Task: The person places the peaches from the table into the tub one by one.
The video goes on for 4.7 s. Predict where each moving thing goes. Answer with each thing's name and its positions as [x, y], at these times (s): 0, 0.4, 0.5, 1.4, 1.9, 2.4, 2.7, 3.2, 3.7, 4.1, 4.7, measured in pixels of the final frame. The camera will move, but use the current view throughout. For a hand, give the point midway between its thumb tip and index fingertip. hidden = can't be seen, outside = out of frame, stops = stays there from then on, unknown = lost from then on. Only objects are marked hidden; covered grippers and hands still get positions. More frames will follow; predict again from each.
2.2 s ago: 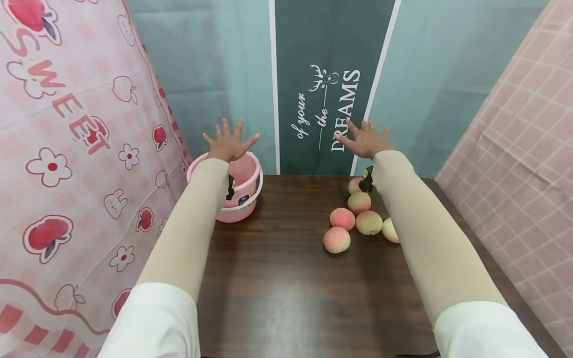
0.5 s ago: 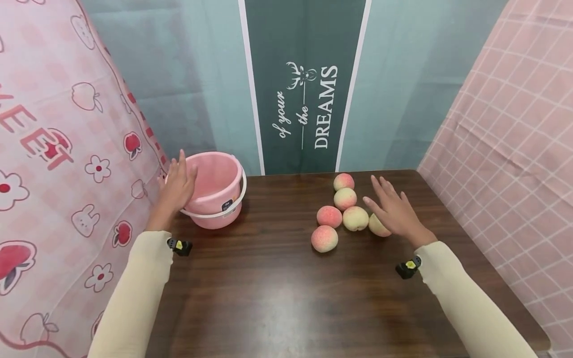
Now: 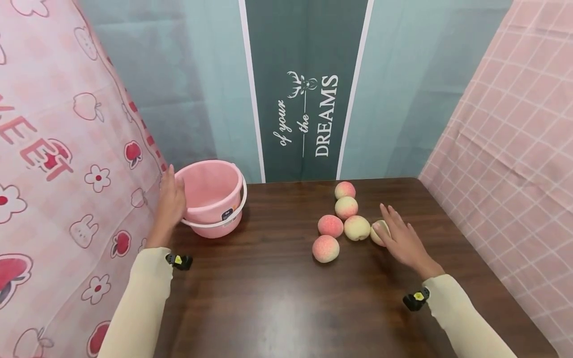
pink plastic tub with white handle: [210, 198] [210, 198] [209, 197] [223, 198] [236, 202] [249, 206] [257, 208] stops
left hand: [176, 170] [167, 172] [169, 174] [186, 185] [199, 188] [214, 192] [222, 193] [236, 187] stops
right hand: [387, 216] [390, 221] [390, 222] [388, 231] [390, 228] [389, 228] [388, 230] [386, 230] [387, 230] [389, 229] [391, 218]

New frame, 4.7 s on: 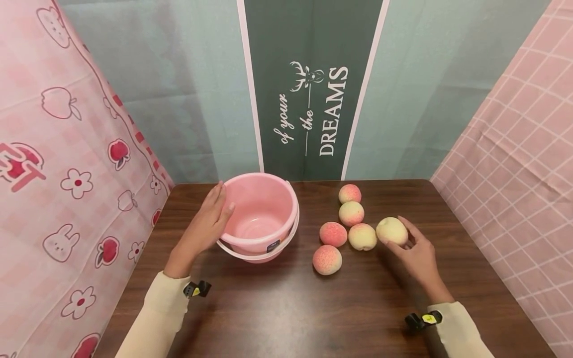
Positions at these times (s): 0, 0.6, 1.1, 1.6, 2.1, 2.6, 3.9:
yellow and pink peach: [392, 233] [382, 221] [366, 214] [349, 211] [333, 205] [318, 203] [292, 194]
right hand: [401, 230] [391, 219] [375, 212] [357, 207] [341, 203] [324, 199] [296, 192]

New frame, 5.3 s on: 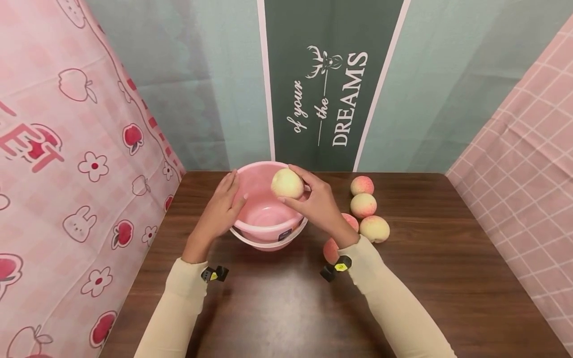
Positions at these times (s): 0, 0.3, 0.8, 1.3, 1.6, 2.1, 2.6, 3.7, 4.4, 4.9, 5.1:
yellow and pink peach: [287, 185] [283, 187] [280, 191] [279, 193] [278, 195] [286, 220] stops
right hand: [290, 183] [284, 185] [279, 190] [278, 192] [278, 194] [280, 193] [285, 191] [350, 197] [377, 213] [387, 222] [387, 224]

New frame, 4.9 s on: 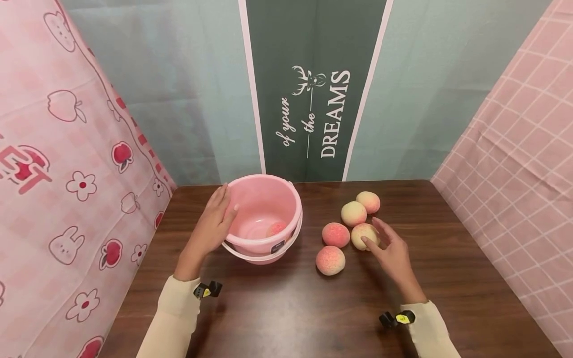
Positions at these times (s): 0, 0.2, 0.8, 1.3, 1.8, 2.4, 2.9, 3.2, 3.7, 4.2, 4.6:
yellow and pink peach: [364, 237] [364, 237] [365, 237] [364, 239] [365, 238] [368, 236] [371, 232] [372, 232] [370, 227] [368, 224] [361, 220]
right hand: [375, 230] [376, 232] [374, 235] [372, 237] [373, 237] [376, 235] [380, 229] [381, 228] [379, 224] [377, 221] [371, 216]

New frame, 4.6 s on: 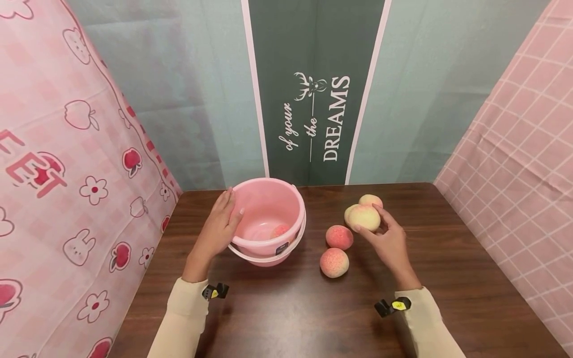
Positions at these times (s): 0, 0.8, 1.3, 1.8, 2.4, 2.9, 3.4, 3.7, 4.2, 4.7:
yellow and pink peach: [364, 220] [350, 216] [342, 212] [339, 210] [330, 208] [322, 207] [316, 204] [314, 203] [308, 202] [303, 202]
right hand: [373, 217] [358, 213] [351, 209] [347, 207] [338, 206] [330, 205] [322, 202] [321, 201] [315, 199] [309, 200]

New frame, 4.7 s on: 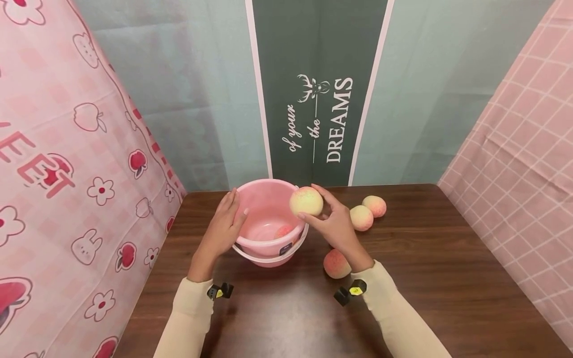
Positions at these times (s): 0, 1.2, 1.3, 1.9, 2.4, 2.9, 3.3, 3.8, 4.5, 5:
yellow and pink peach: [306, 203] [300, 204] [299, 204] [294, 205] [288, 207] [286, 208] [286, 208] [284, 208] [271, 224] [271, 224]
right hand: [312, 201] [305, 201] [304, 202] [298, 203] [291, 205] [290, 206] [290, 206] [290, 205] [291, 206] [298, 206]

